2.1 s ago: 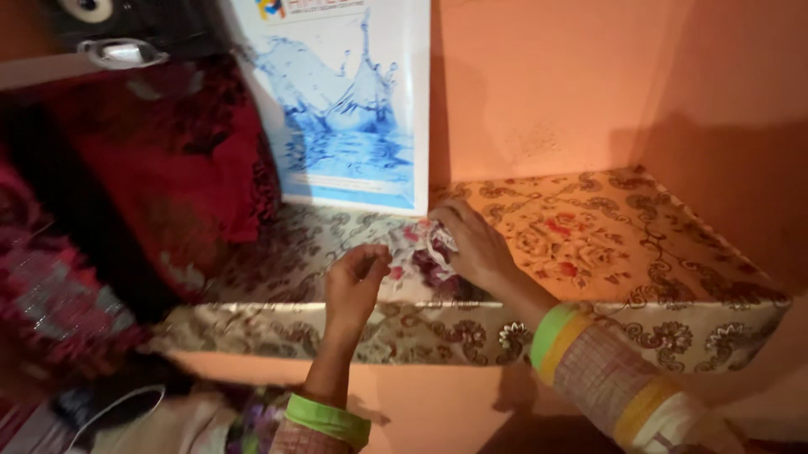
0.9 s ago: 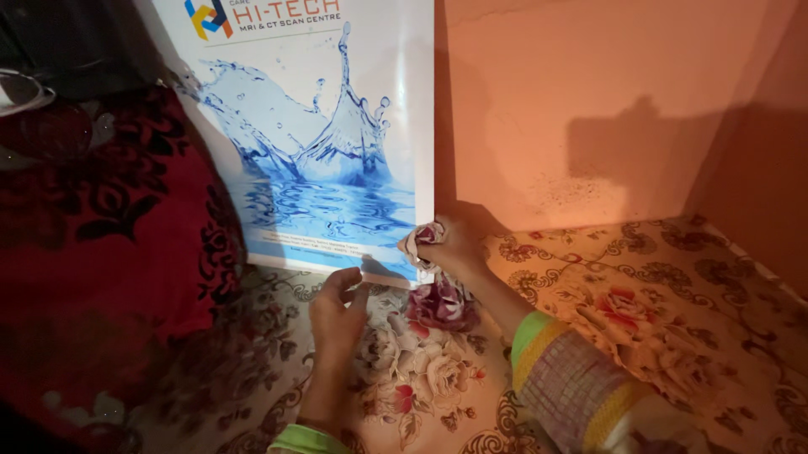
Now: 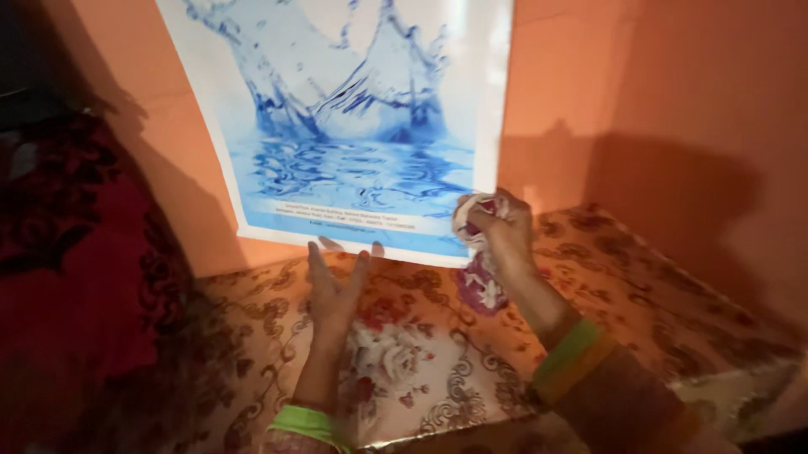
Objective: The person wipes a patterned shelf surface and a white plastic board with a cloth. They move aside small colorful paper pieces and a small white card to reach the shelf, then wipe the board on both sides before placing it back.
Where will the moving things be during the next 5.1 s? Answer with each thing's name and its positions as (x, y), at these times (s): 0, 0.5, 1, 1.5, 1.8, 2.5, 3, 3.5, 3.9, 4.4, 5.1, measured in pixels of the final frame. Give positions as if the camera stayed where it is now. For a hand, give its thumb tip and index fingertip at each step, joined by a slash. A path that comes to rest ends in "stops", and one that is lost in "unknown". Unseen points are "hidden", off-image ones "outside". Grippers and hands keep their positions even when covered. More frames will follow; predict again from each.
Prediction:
white MRI centre board with blue water splash print: (353, 82) (653, 69) outside outside outside (567, 160) (567, 160) (567, 160) (567, 160) (567, 160) hidden
maroon and white patterned cloth: (478, 250) (750, 328) outside outside outside (447, 327) (318, 366) (417, 280) (339, 304) (249, 329) (194, 361)
left hand: (365, 257)/(311, 241) (599, 251)/(537, 213) outside/(726, 223) outside/(731, 245) (786, 279)/(745, 247) (403, 295)/(403, 290) (275, 323)/(273, 315) (242, 327)/(240, 321) (251, 320)/(247, 313) (167, 355)/(155, 344) (148, 367)/(125, 361)
right hand: (467, 211)/(462, 202) (758, 276)/(746, 272) outside outside outside (433, 306)/(441, 246) (332, 366)/(303, 333) (412, 279)/(424, 262) (340, 321)/(352, 287) (245, 347)/(248, 324) (199, 371)/(176, 363)

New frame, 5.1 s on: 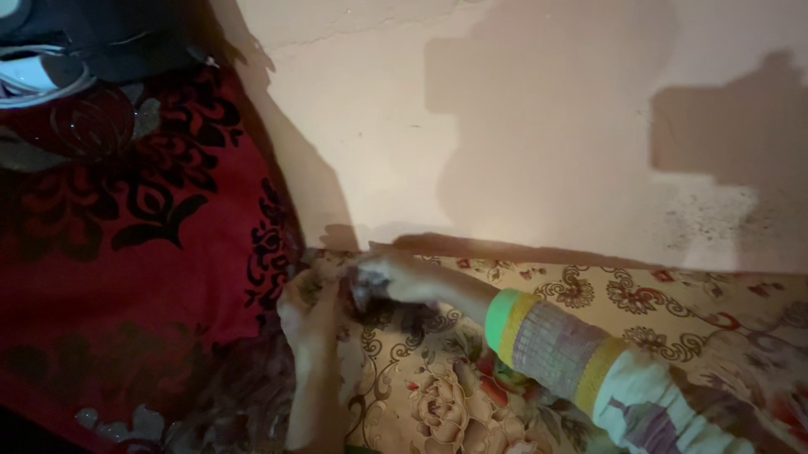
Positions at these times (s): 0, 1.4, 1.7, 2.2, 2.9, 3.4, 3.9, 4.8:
maroon and white patterned cloth: (366, 285) (352, 250) (348, 259) (338, 271) (308, 293) (321, 274) (226, 381) (259, 393)
left hand: (334, 283)/(315, 272) (293, 286)/(269, 294) (301, 285)/(276, 298) (297, 288)/(273, 297) (253, 369)/(224, 355) (260, 373)/(210, 361) (168, 429)/(127, 408) outside/(126, 444)
right hand: (371, 295)/(350, 282) (365, 262)/(355, 264) (344, 265)/(340, 262) (344, 274)/(346, 276) (308, 318)/(295, 304) (319, 299)/(321, 282) (250, 405)/(240, 366) (274, 405)/(231, 380)

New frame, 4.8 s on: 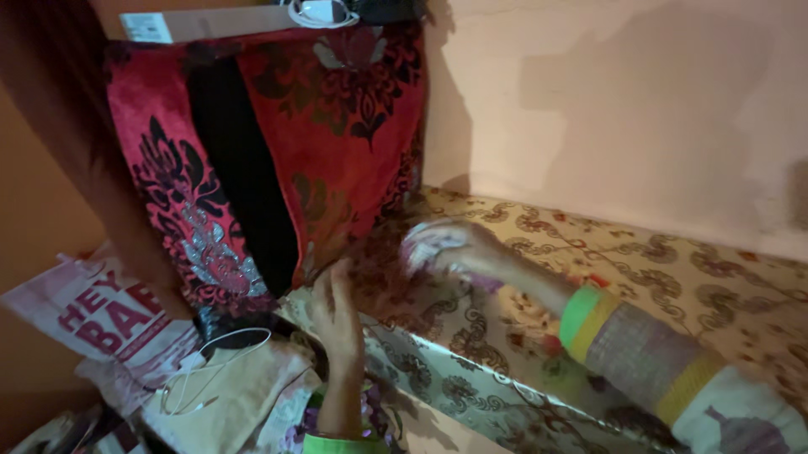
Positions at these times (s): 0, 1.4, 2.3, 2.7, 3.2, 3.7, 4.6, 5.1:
maroon and white patterned cloth: (429, 252) (565, 242) (439, 249) (436, 300) (499, 272) (509, 302) (565, 314) (511, 307)
left hand: (336, 273)/(345, 262) (418, 255)/(413, 246) (432, 247)/(402, 240) (413, 242)/(404, 236) (421, 259)/(425, 254) (468, 257)/(462, 250) (476, 271)/(468, 261) (404, 306)/(401, 292)
right hand: (437, 263)/(412, 240) (556, 255)/(568, 234) (441, 268)/(433, 239) (435, 318)/(423, 296) (495, 290)/(494, 255) (503, 309)/(489, 290) (555, 315)/(542, 287) (526, 350)/(500, 305)

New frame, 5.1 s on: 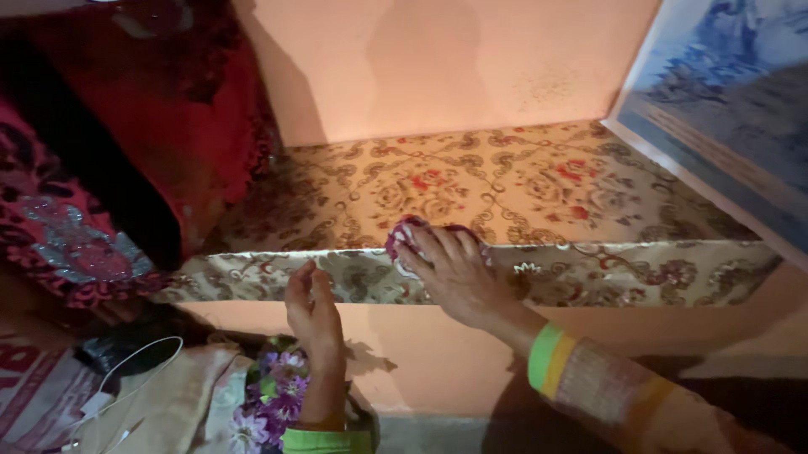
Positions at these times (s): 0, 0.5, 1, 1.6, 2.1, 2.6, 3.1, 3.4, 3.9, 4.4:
maroon and white patterned cloth: (412, 243) (302, 288) (243, 304) (232, 299) (296, 322) (303, 299) (411, 278) (490, 273) (472, 270) (394, 260)
left hand: (318, 275)/(312, 265) (259, 330)/(258, 321) (219, 362)/(221, 350) (199, 380)/(211, 365) (210, 369)/(228, 357) (261, 355)/(282, 345) (359, 298)/(365, 298) (368, 281)/(358, 294) (385, 270)/(335, 277) (361, 273)/(328, 269)
right hand: (433, 275)/(402, 244) (319, 318)/(277, 298) (271, 342)/(233, 323) (233, 340)/(207, 329) (318, 364)/(304, 354) (320, 347)/(290, 338) (459, 319)/(418, 308) (502, 314)/(481, 314) (494, 290)/(470, 288) (416, 292)/(390, 251)

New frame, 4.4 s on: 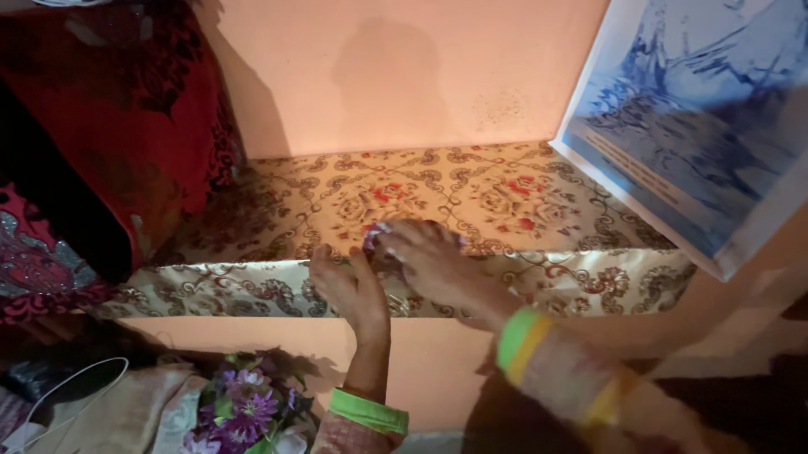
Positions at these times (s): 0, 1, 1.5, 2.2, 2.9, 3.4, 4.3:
maroon and white patterned cloth: (389, 242) (360, 241) (310, 251) (310, 246) (304, 189) (339, 185) (424, 185)
left hand: (357, 252)/(325, 248) (245, 249)/(243, 243) (233, 226)/(235, 220) (260, 199)/(252, 204) (317, 191)/(287, 185) (324, 209)/(287, 200) (408, 186)/(386, 173)
right hand: (409, 273)/(386, 233) (352, 236)/(346, 221) (297, 266)/(280, 250) (292, 252)/(274, 237) (303, 219)/(286, 199) (328, 188)/(325, 175) (423, 197)/(411, 175)

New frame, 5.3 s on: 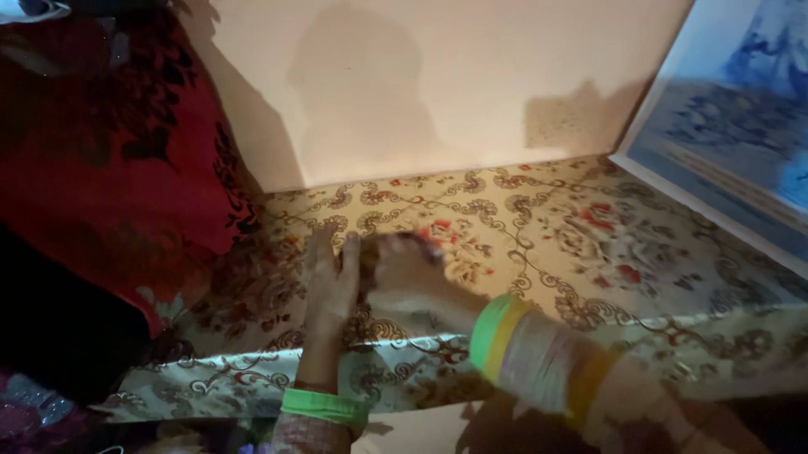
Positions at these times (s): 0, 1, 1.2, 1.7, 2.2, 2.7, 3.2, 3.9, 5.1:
white MRI centre board with blue water splash print: (732, 107) (732, 107) (732, 107) (732, 107) (732, 107) (732, 107) (732, 107) (732, 107) outside
maroon and white patterned cloth: (398, 252) (463, 286) (506, 255) (476, 234) (423, 215) (452, 179) (562, 165) (570, 257) outside
left hand: (352, 236)/(327, 227) (412, 240)/(401, 228) (429, 231)/(419, 218) (457, 213)/(436, 199) (408, 213)/(379, 203) (408, 223)/(381, 212) (414, 212)/(395, 204) (492, 243)/(478, 226) (754, 218)/(730, 188)
right hand: (376, 301)/(391, 288) (444, 320)/(436, 280) (492, 278)/(493, 245) (460, 267)/(440, 231) (409, 242)/(394, 212) (444, 192)/(435, 178) (553, 181)/(552, 159) (566, 277)/(560, 248) outside

